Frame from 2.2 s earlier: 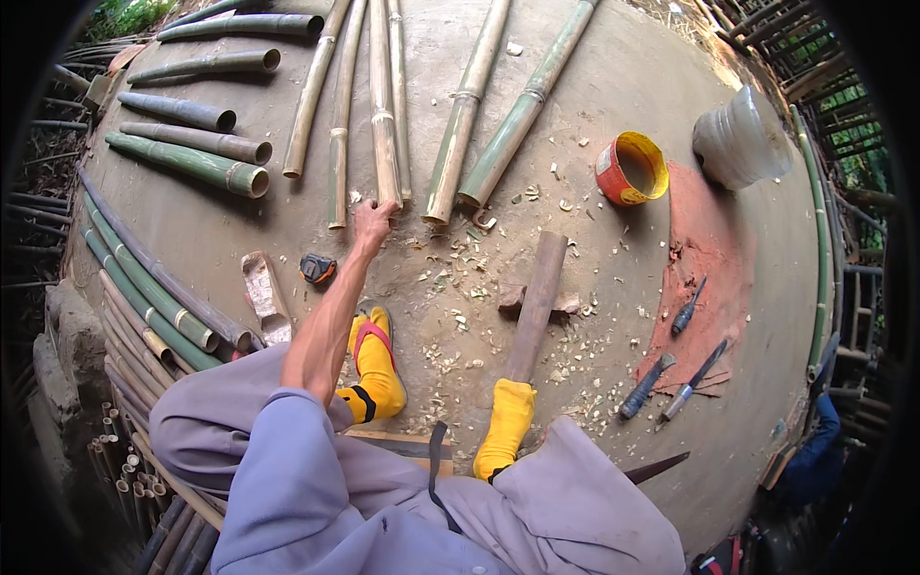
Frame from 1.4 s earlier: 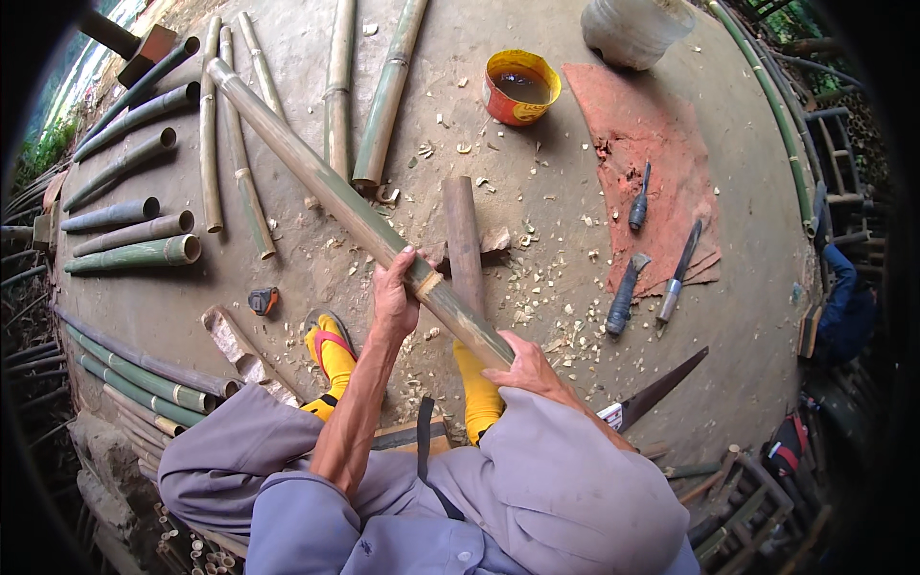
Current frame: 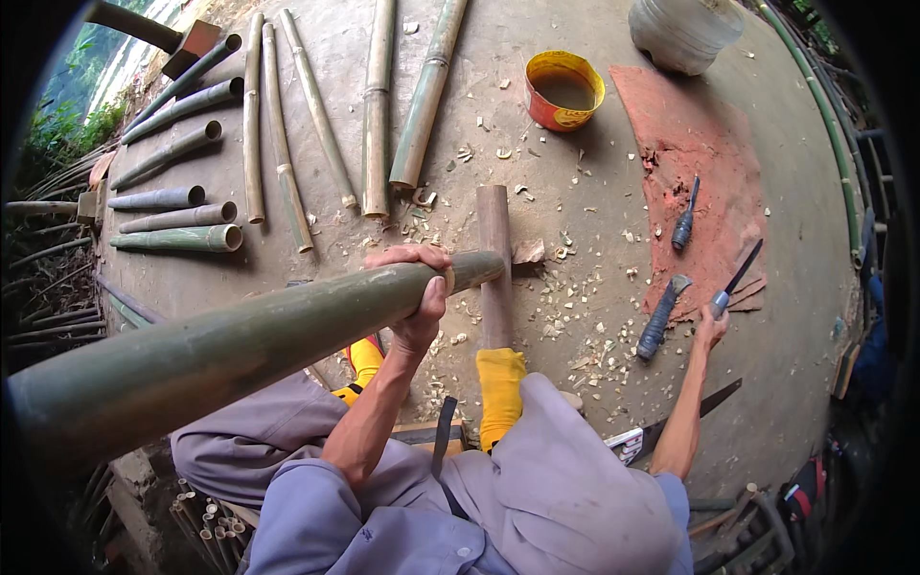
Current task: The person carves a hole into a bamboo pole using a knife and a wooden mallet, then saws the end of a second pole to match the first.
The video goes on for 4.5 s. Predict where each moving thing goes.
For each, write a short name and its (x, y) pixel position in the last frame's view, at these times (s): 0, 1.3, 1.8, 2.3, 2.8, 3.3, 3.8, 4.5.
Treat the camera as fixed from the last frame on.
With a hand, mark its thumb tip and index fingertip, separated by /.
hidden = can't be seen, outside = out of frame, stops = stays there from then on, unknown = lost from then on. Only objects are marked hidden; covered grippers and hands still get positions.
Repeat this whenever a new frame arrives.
long green and tan bamboo pole: (323, 313) (424, 257) (429, 252) (425, 240) (429, 244) (334, 203) (316, 226) (301, 162)
long-bladed knife: (737, 277) (538, 200) (622, 224) (554, 263) (557, 289) (621, 291) (581, 325) (540, 258)
left hand: (437, 279)/(408, 253) (452, 293)/(412, 263) (451, 290)/(414, 259) (454, 294)/(417, 265) (454, 290)/(417, 265) (381, 258)/(375, 259) (364, 255)/(363, 260) (502, 322)/(505, 304)
right hand: (699, 305)/(718, 302) (507, 287)/(527, 274) (610, 291)/(623, 285) (604, 282)/(612, 271) (609, 301)/(613, 286) (633, 338)/(638, 347) (591, 367)/(594, 378) (546, 354)/(566, 309)

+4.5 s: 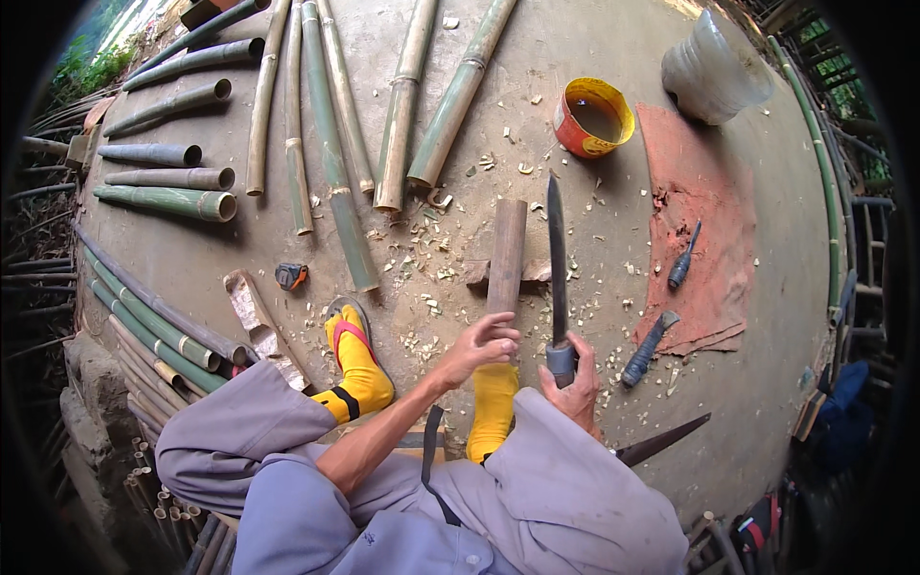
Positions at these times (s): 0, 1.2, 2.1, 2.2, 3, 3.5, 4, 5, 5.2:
long-bladed knife: (558, 280) (396, 253) (443, 264) (441, 260) (447, 226) (443, 241) (452, 245) (435, 256) (437, 254)
wooden club mallet: hidden (595, 346) (562, 306) (556, 303) (583, 288) (583, 288) (567, 285) (542, 291) (543, 290)
left hand: (505, 336)/(506, 318) (395, 280)/(400, 291) (415, 265)/(389, 263) (417, 262)/(391, 258) (408, 236)/(388, 245) (400, 252)/(379, 259) (413, 253)/(391, 259) (410, 257)/(388, 252) (412, 255)/(388, 250)
right hand: (543, 373)/(570, 332) (566, 389)/(594, 360) (545, 335)/(595, 280) (541, 332)/(586, 275) (606, 180)/(612, 166) (585, 104)/(589, 114) (543, 323)/(592, 291) (525, 327)/(574, 272) (526, 325)/(574, 269)

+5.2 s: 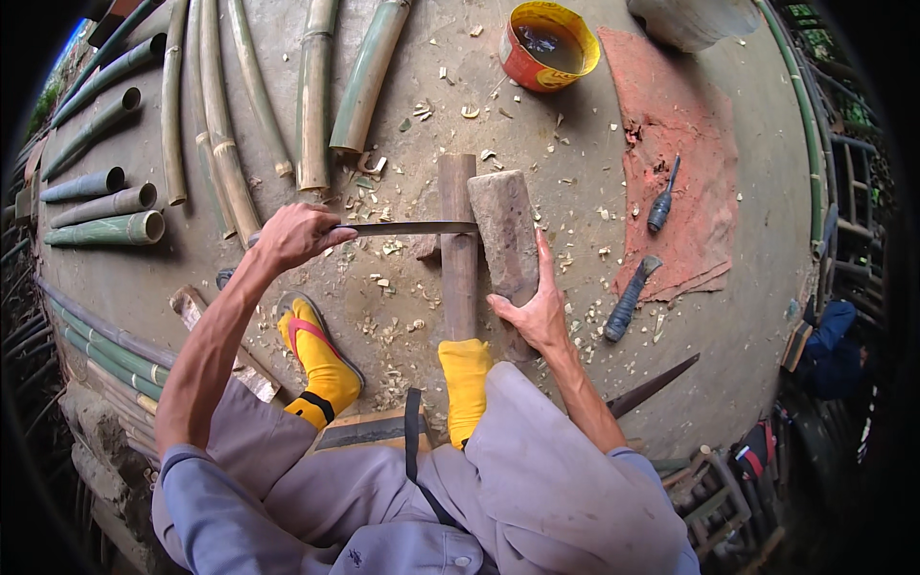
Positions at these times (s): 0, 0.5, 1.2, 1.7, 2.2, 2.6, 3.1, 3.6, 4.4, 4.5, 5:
long-bladed knife: (381, 229) (384, 224) (379, 224) (371, 241) (510, 39) (442, 195) (379, 287) (377, 283) (379, 272) (380, 271) (372, 265)
wooden club mallet: (509, 256) (530, 211) (484, 235) (583, 264) (582, 265) (590, 280) (511, 291) (509, 287) (454, 365) (467, 429) (460, 304)
left hand: (352, 236)/(326, 233) (353, 233)/(324, 231) (362, 234)/(331, 227) (310, 251)/(302, 237) (471, 29)/(461, 30) (368, 207)/(362, 191) (315, 291)/(317, 278) (315, 286)/(317, 272) (309, 269)/(315, 256) (310, 268)/(317, 255) (311, 261)/(318, 249)
right hand: (493, 299)/(543, 228) (513, 284)/(572, 186) (503, 270)/(523, 176) (564, 299)/(611, 263) (560, 303)/(608, 270) (556, 314)/(609, 283) (493, 345)/(543, 293) (494, 338)/(542, 285) (514, 350)/(470, 328) (501, 371)/(458, 378) (499, 351)/(460, 312)

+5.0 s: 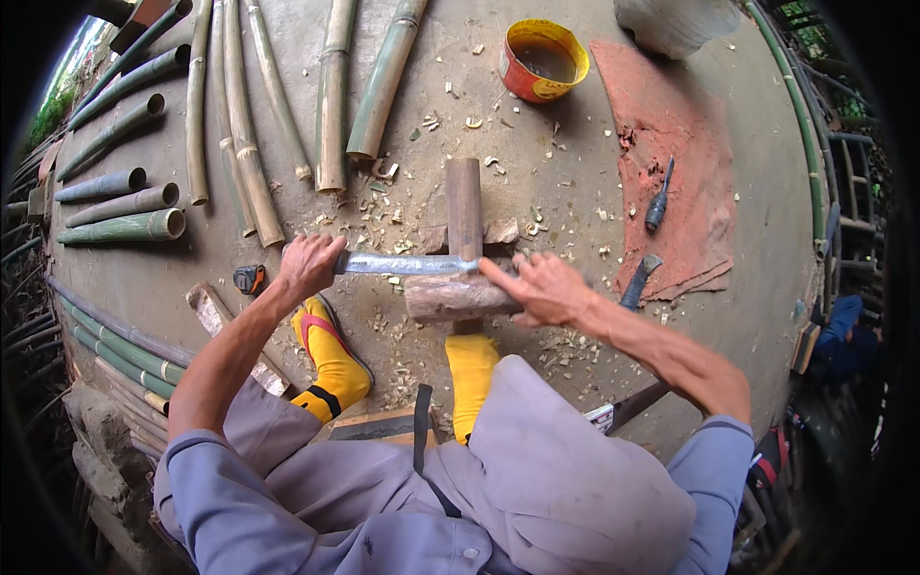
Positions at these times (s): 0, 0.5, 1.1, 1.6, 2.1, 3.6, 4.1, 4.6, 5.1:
long-bladed knife: (385, 264) (394, 262) (393, 281) (397, 236) (388, 235) (376, 235) (399, 350) (397, 277) (387, 270)
wooden club mallet: (467, 295) (454, 389) (564, 337) (563, 339) (555, 336) (486, 229) (555, 238) (544, 289) (482, 303)
left hand: (327, 259)/(334, 248) (329, 257)/(336, 244) (330, 306)/(332, 281) (333, 265)/(331, 245) (329, 249)/(323, 235) (327, 245)/(325, 232) (345, 309)/(344, 303) (335, 279)/(337, 265) (329, 270)/(330, 257)
right hand: (506, 343)/(467, 300) (508, 361)/(476, 312) (555, 376)/(590, 331) (558, 382)/(593, 328) (550, 380)/(584, 324) (502, 259)/(499, 177) (538, 273)/(581, 211) (531, 327)/(571, 274) (507, 352)/(507, 300)

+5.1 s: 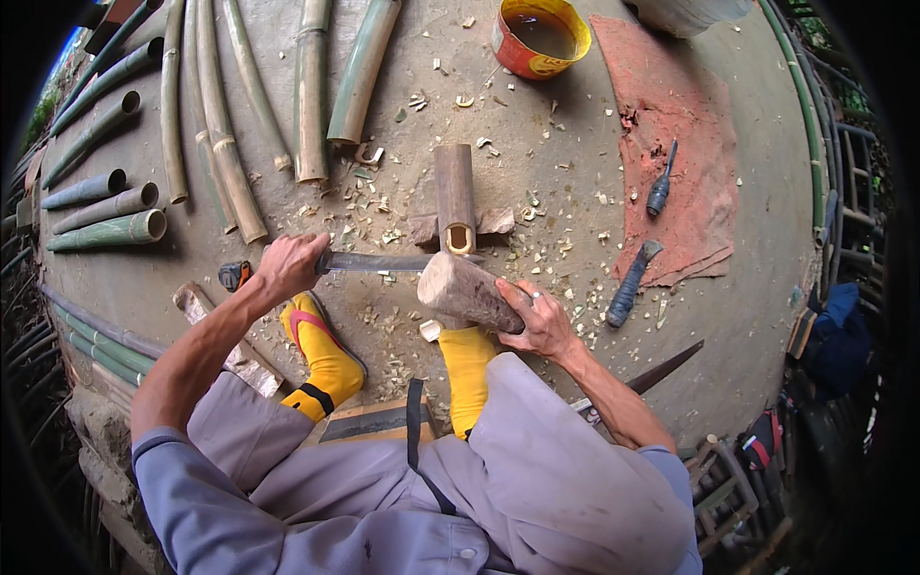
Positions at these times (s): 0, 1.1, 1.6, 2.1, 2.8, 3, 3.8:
long-bladed knife: (374, 262) (379, 256) (386, 248) (392, 228) (383, 229) (379, 238) (426, 174)
wooden club mallet: (474, 295) (455, 296) (564, 246) (549, 251) (556, 236) (519, 268) (541, 288)
left hand: (313, 264)/(314, 251) (312, 262)/(317, 248) (322, 273)/(320, 253) (335, 256)/(329, 240) (323, 252)/(316, 239) (320, 250)/(317, 237) (449, 265)/(437, 257)
right hand: (501, 344)/(500, 293) (489, 325)/(476, 275) (549, 279)/(592, 223) (537, 288)/(580, 228) (526, 289)/(572, 214) (520, 314)/(548, 242) (515, 333)/(567, 284)

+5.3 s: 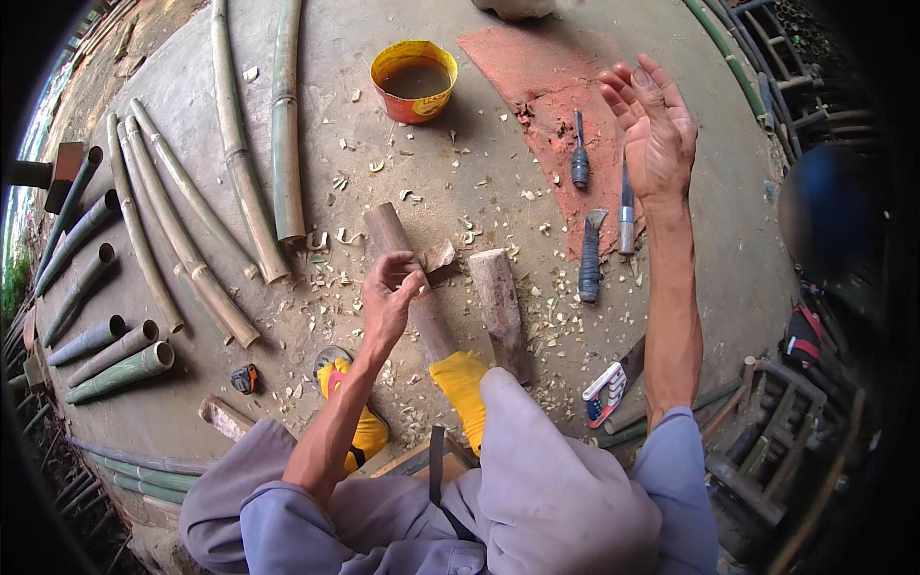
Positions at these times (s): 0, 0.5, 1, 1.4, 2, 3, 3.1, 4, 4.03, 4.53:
brown bamboo pole: (424, 305) (424, 305) (429, 309) (446, 309) (459, 320) (453, 315) (451, 310) (434, 300) stops
small notched wooden support block: (436, 256) (405, 269) (356, 260) (370, 251) (404, 278) (400, 261) (396, 259) (437, 250) stops
short carving knife with dark wrapped handle: (591, 257) (591, 257) (591, 257) (591, 257) (591, 257) (591, 257) (591, 257) (587, 248) (587, 247) (546, 174)
left hand: (416, 274)/(406, 259) (391, 289)/(374, 261) (393, 288)/(364, 282) (379, 265)/(393, 230) (385, 290)/(376, 265) (385, 279)/(373, 265) (382, 278)/(371, 262) (403, 231)/(393, 240) (402, 231)/(392, 240) (379, 265)/(370, 255)
right hand: (604, 86)/(600, 68) (523, 432)/(533, 410) (482, 428)/(497, 399) (488, 431)/(507, 402) (491, 441)/(512, 413) (487, 427)/(508, 403) (488, 422)/(508, 398) (583, 272)/(599, 255) (582, 267)/(599, 251) (542, 182)/(545, 168)

